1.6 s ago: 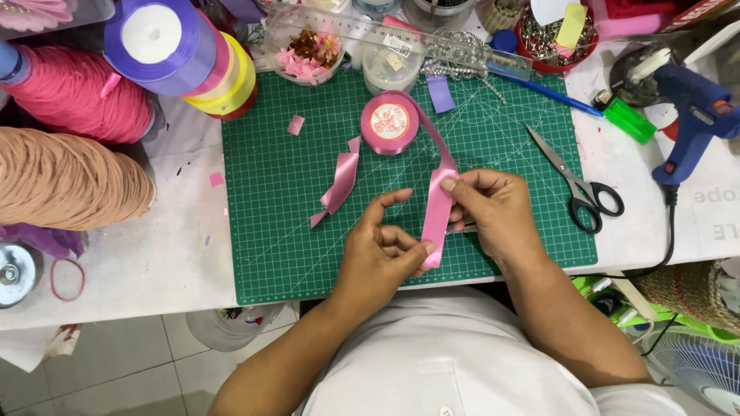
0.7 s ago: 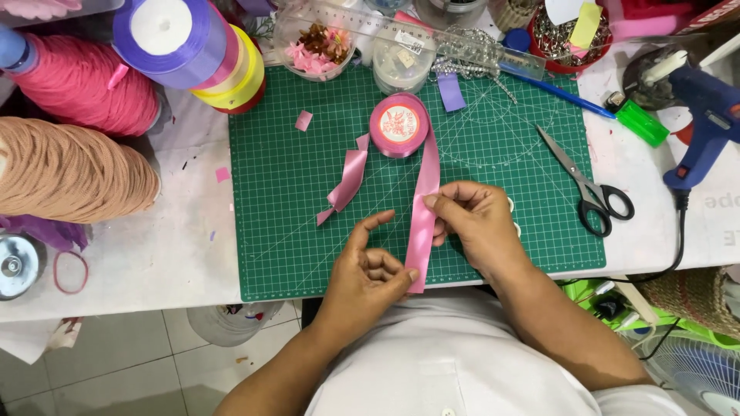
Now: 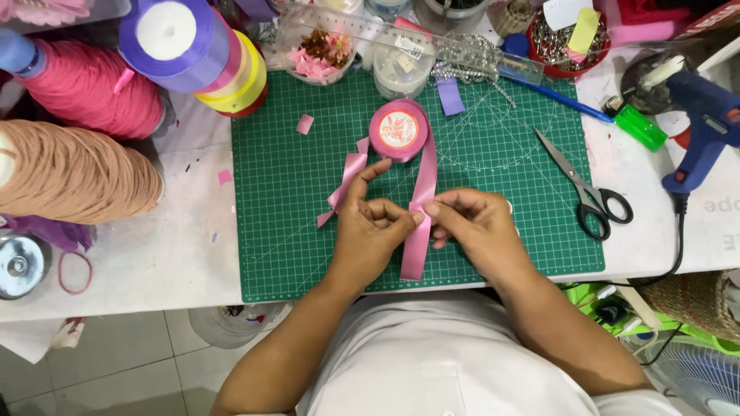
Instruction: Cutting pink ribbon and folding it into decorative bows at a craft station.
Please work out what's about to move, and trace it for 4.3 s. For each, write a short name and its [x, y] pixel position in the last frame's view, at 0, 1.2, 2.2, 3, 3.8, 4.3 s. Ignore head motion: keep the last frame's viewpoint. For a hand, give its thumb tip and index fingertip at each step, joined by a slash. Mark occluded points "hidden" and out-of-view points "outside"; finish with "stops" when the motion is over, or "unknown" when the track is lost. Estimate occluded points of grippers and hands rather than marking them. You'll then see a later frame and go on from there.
black-handled scissors: [585, 191] [544, 246] [484, 234] [483, 234] [557, 180] [563, 174]
pink ribbon strip: hidden hidden hidden hidden [321, 186] [321, 130]
left hand: [420, 215]/[390, 165] [410, 210]/[396, 137] [408, 212]/[399, 143] [408, 213]/[401, 145] [324, 160]/[278, 101] [349, 151]/[324, 140]
right hand: [428, 208]/[425, 209] [565, 272]/[555, 270] [499, 263]/[502, 261] [501, 263]/[504, 260] [573, 211]/[582, 196] [583, 201]/[609, 192]

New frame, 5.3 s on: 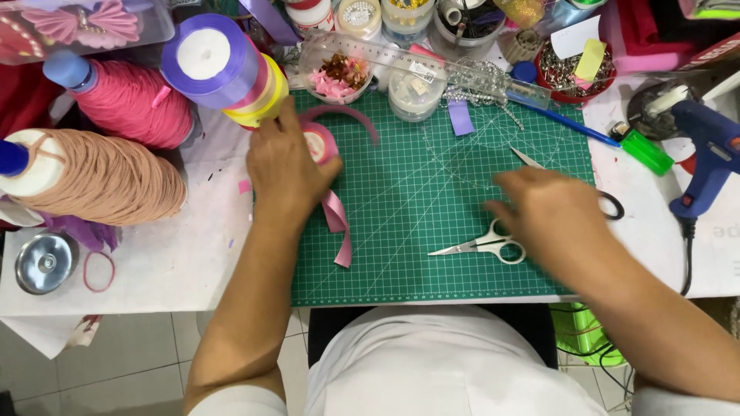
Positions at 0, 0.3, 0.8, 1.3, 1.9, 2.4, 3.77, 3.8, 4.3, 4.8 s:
pink ribbon roll: [314, 144] [303, 139] [301, 136] [312, 131] stops
pink ribbon strip: hidden hidden hidden hidden [326, 180] [314, 172] [351, 221] stops
pink ribbon strip: [334, 211] [334, 211] [385, 224] [453, 165] [464, 170] stops
pink ribbon strip: hidden hidden [342, 186] [407, 177] stops
left hand: [333, 161]/[285, 100] [328, 152]/[276, 114] [330, 149]/[279, 122] [371, 184]/[359, 161] [389, 234]/[363, 197] [338, 181]/[336, 183] [484, 51]/outside [493, 42]/outside outside outside
right hand: [487, 206]/[496, 182] [343, 255]/[314, 215] [366, 225]/[369, 205] [462, 158]/[448, 126] [467, 160]/[459, 128] outside outside outside outside outside

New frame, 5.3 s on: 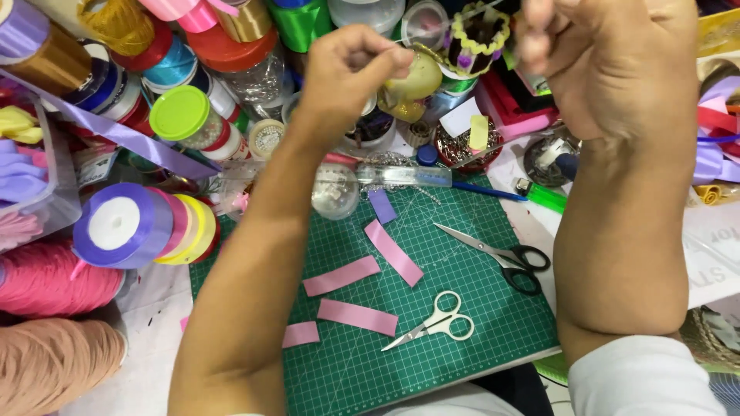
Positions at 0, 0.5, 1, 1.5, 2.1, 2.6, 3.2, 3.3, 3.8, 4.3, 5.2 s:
sewing needle with white thread: [405, 42] [223, 108] [112, 159] [381, 234] [342, 209] [284, 199] [420, 94] [434, 70] [400, 183] [400, 179] [385, 136]
left hand: [410, 55]/[403, 61] [198, 110]/[214, 110] [110, 184]/[136, 171] [363, 242]/[328, 108] [324, 221]/[280, 93] [270, 196]/[188, 99] outside outside/[68, 390] [416, 201]/[415, 215] [375, 219]/[379, 195] [321, 160]/[344, 147]
right hand: outside/[559, 11] [465, 132]/[489, 106] [454, 176]/[455, 153] [388, 223]/[364, 181] [604, 61]/[582, 71] [724, 25]/[698, 47] [447, 67]/[448, 61] [435, 71]/[433, 55] [399, 129]/[400, 109] [474, 48]/[503, 66] [403, 111]/[392, 95]

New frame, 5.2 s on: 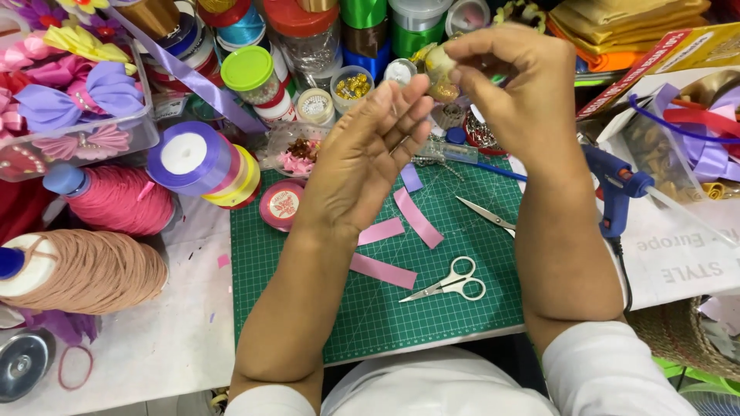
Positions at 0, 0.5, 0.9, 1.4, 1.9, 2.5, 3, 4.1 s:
sewing needle with white thread: [439, 83] [392, 96] [396, 98] [392, 99] [396, 101] [412, 100] [405, 107] [408, 110]
left hand: [389, 91]/[405, 88] [380, 94]/[399, 85] [388, 95]/[397, 90] [386, 103]/[392, 109] [392, 109]/[398, 124] [405, 110]/[410, 112] [417, 114]/[416, 95] [380, 101]/[384, 117]
right hand: [454, 68]/[448, 50] [383, 109]/[392, 102] [399, 103]/[401, 98] [401, 96]/[397, 103] [409, 107]/[413, 101] [424, 104]/[422, 96] [417, 102]/[414, 103] [420, 96]/[421, 106]

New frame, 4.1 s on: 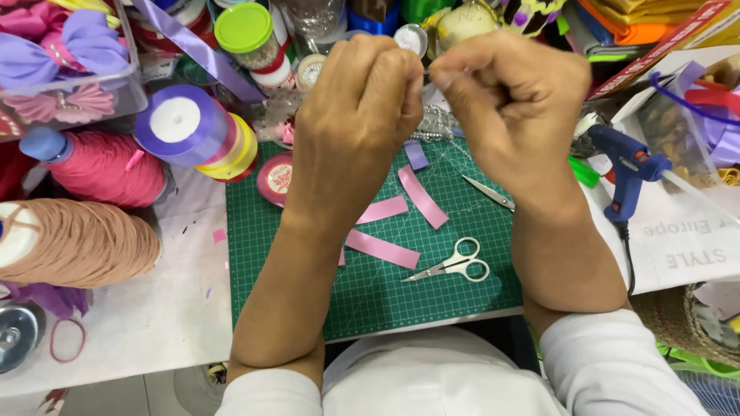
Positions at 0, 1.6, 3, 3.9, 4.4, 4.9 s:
pink ribbon strip: [422, 198] [422, 198] [408, 196] [406, 206] [372, 185] hidden
left hand: [398, 62]/[402, 80] [381, 147]/[362, 106] [368, 161]/[363, 103] [385, 160]/[379, 109] [406, 130]/[405, 36] [430, 106]/[433, 12]
right hand: [439, 59]/[440, 71] [519, 17]/[512, 23] [417, 165]/[415, 167] [421, 175]/[416, 176] [415, 106]/[408, 112] [419, 96]/[405, 96]

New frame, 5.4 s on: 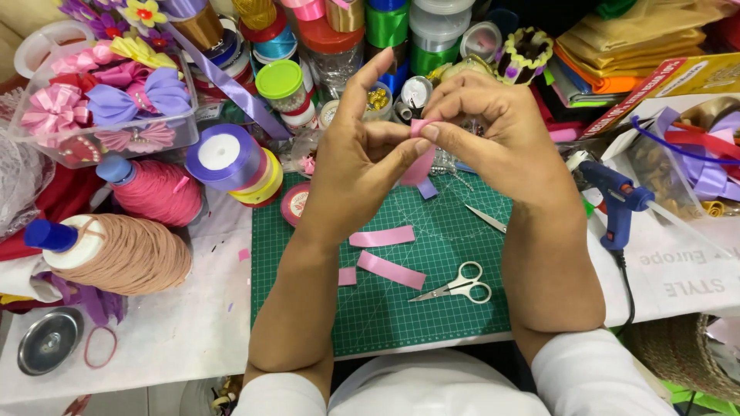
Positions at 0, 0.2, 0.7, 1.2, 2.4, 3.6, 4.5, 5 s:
pink ribbon strip: [420, 150] [405, 134] [367, 94] [375, 92] [372, 98] [351, 121] [368, 120] [384, 105]
left hand: [430, 141]/[389, 53] [408, 115]/[353, 38] [376, 96]/[306, 44] [383, 97]/[305, 41] [380, 99]/[305, 43] [371, 113]/[296, 35] [400, 124]/[339, 36] [370, 103]/[342, 33]
right hand: [420, 125]/[426, 134] [413, 101]/[427, 88] [410, 112]/[409, 108] [388, 122]/[396, 98] [396, 118]/[423, 94] [403, 132]/[390, 124] [400, 128]/[405, 126] [414, 107]/[420, 112]

